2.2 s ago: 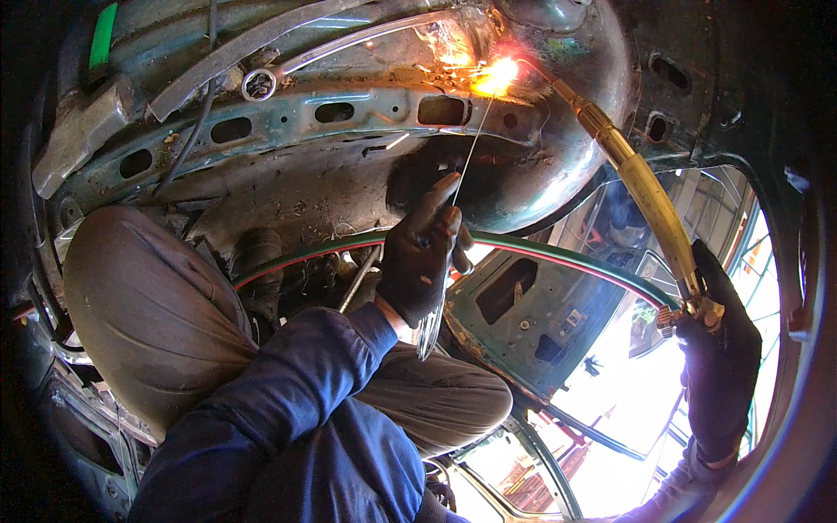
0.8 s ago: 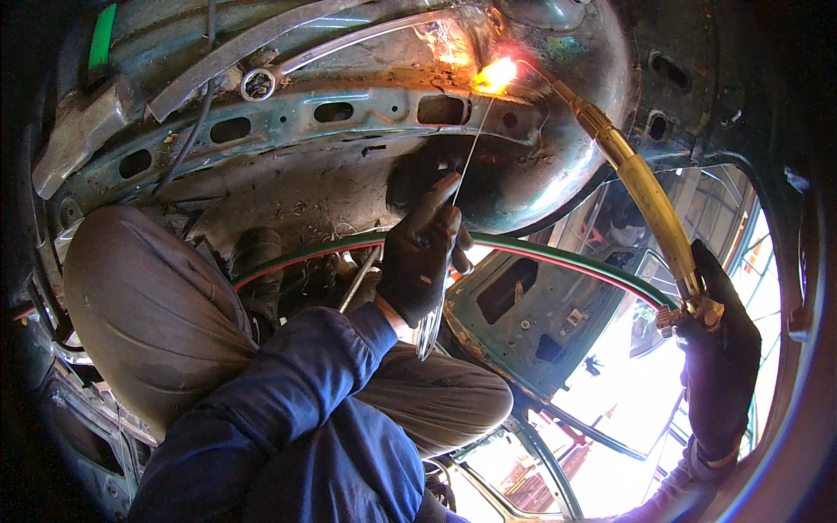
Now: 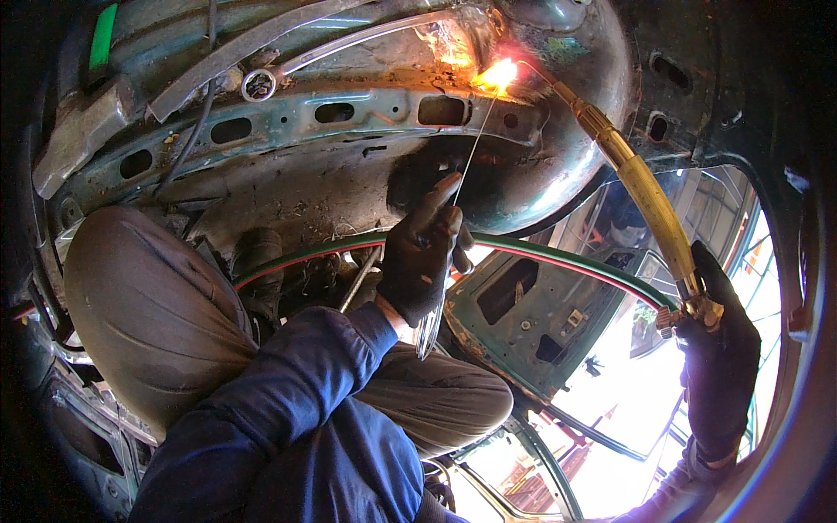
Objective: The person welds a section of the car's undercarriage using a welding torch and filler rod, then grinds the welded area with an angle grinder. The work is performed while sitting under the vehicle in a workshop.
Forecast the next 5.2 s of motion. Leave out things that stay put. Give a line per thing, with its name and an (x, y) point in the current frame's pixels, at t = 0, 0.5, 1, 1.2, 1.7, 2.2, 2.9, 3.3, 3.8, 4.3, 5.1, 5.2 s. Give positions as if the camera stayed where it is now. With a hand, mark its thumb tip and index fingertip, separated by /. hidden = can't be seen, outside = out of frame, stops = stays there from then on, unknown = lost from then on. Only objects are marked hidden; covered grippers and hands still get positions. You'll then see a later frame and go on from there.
brass welding torch: (649, 188) (648, 186) (651, 191) (648, 188) (650, 189) (651, 190) (652, 190) (655, 213) (628, 291) (637, 265) (650, 196) (650, 190)
right hand: (684, 332)/(699, 257) (682, 324)/(702, 253) (682, 331)/(704, 257) (681, 320)/(701, 256) (686, 322)/(702, 257) (696, 312)/(702, 257) (686, 328)/(704, 254) (683, 356)/(684, 318) (603, 427)/(618, 381) (603, 409)/(638, 360) (679, 329)/(707, 274) (679, 321)/(707, 265)

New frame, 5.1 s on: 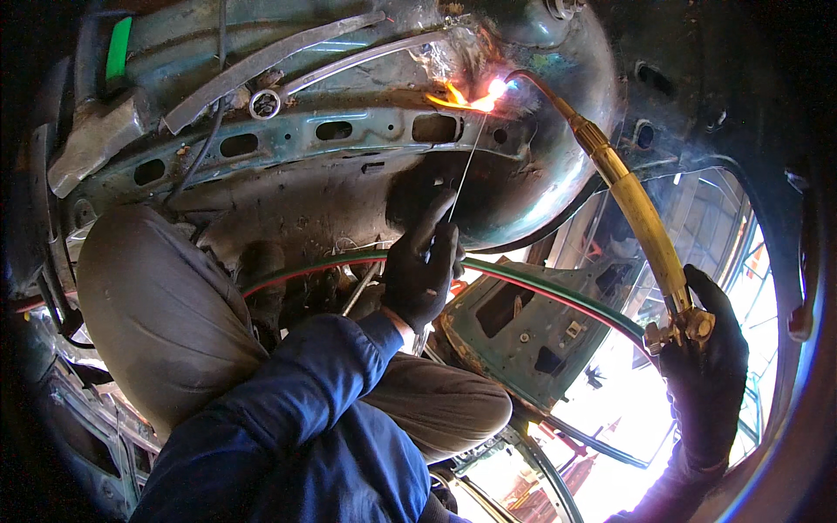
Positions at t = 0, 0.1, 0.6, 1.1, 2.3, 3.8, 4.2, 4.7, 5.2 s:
brass welding torch: (636, 203) (635, 197) (628, 197) (629, 197) (630, 325) (633, 279) (629, 275) (627, 247) (628, 216)
coil of filler wire: (443, 255) (442, 255) (442, 256) (441, 257) (435, 284) (424, 234) (419, 243) (448, 254) (445, 256)
left hand: (456, 231)/(455, 195) (456, 231)/(454, 195) (456, 231)/(454, 195) (455, 232)/(455, 196) (448, 242)/(457, 186) (431, 216)/(437, 173) (430, 216)/(433, 173) (454, 210)/(441, 171) (455, 228)/(449, 189)
right hand: (668, 330)/(696, 275) (668, 322)/(695, 267) (670, 326)/(690, 263) (670, 328)/(690, 265) (585, 446)/(591, 403) (568, 415)/(606, 387) (583, 410)/(607, 377) (621, 389)/(648, 346) (650, 365)/(678, 304)

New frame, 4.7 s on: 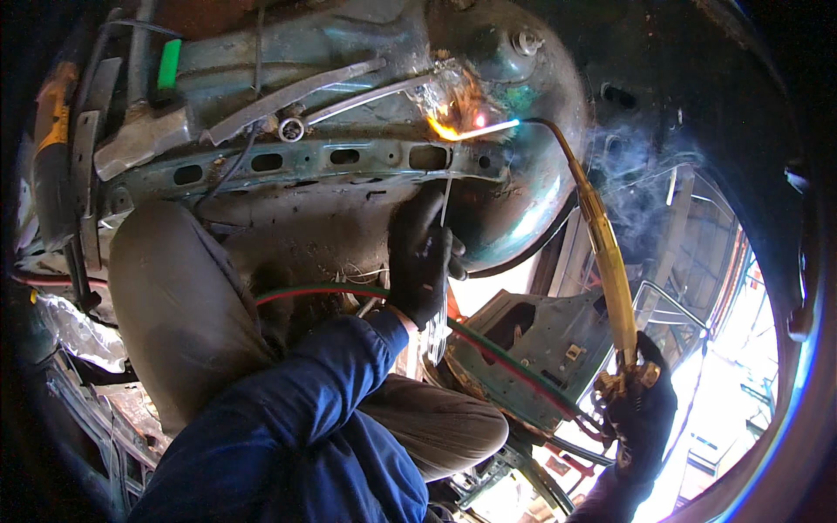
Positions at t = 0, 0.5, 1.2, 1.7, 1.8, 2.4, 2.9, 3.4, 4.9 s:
brass welding torch: (605, 248) (598, 217) (591, 198) stops
left hand: (446, 228)/(435, 196) (447, 244)/(442, 211) stops
right hand: (615, 383)/(637, 340) (636, 347)/(656, 288) (651, 310)/(658, 268) (650, 309)/(658, 260) (650, 310)/(658, 259) (648, 311)/(655, 269) (648, 307)/(654, 264) (649, 308)/(654, 270) (648, 318)/(654, 277)

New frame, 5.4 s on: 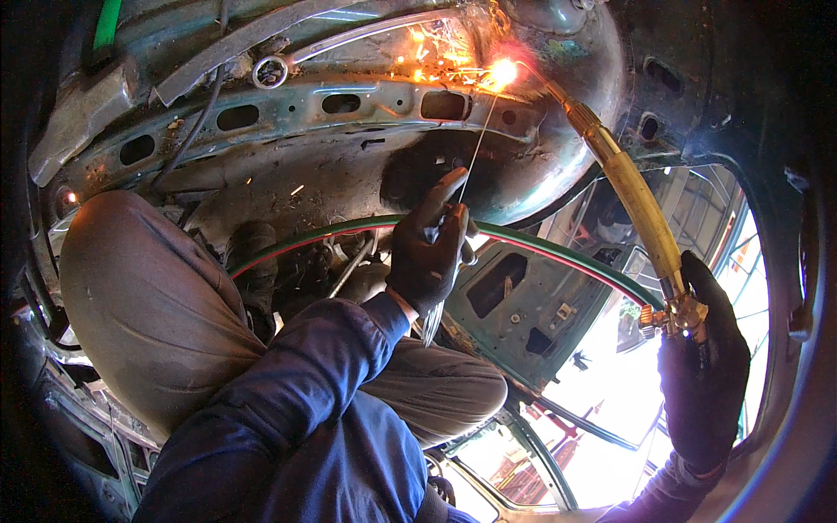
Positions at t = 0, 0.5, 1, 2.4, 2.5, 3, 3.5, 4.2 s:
brass welding torch: (633, 186) (632, 186) (632, 186) (630, 185) (631, 188) (630, 188) (627, 190) (559, 260)
coil of filler wire: (454, 246) (453, 246) (453, 246) (452, 244) (453, 245) (452, 245) (449, 244) (424, 260)
left hand: (467, 211)/(463, 173) (467, 210)/(464, 173) (467, 211)/(463, 173) (464, 209)/(463, 172) (465, 211)/(464, 173) (465, 209)/(464, 173) (460, 208)/(459, 169) (439, 213)/(435, 178)
right hand: (674, 333)/(684, 286) (675, 331)/(684, 282) (675, 334)/(687, 277) (672, 334)/(679, 281) (673, 338)/(681, 283) (674, 340)/(680, 286) (674, 339)/(682, 277) (541, 396)/(577, 355)

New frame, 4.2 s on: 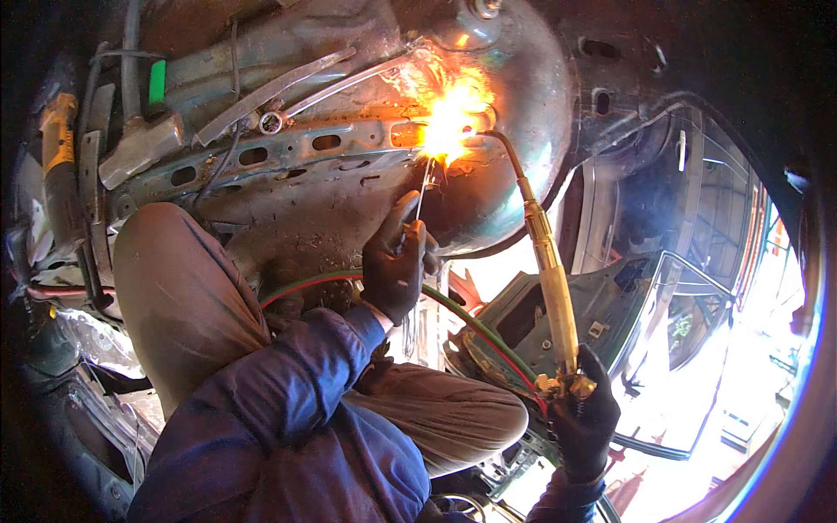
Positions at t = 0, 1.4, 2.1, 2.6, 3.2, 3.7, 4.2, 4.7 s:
brass welding torch: (547, 255) (561, 305) (545, 291) (537, 265) (588, 287) (600, 276) (599, 307) (614, 361)
coil of filler wire: (413, 268) (115, 261) (289, 241) (216, 319) (216, 319) (216, 319) hidden hidden
clear plastic bottle with yellow cap: (99, 340) (99, 340) (99, 340) (99, 340) (99, 340) (99, 340) (89, 367) (92, 361)
left hand: (422, 225)/(419, 198) (112, 268)/(105, 217) (266, 241)/(282, 223) (164, 258)/(146, 232) unknown
right hand: (552, 398)/(585, 349) (502, 415)/(532, 378) (528, 402)/(536, 374) (536, 388)/(540, 354) (575, 399)/(574, 364) (575, 391)/(581, 355) (581, 413)/(588, 373) (572, 429)/(589, 391)

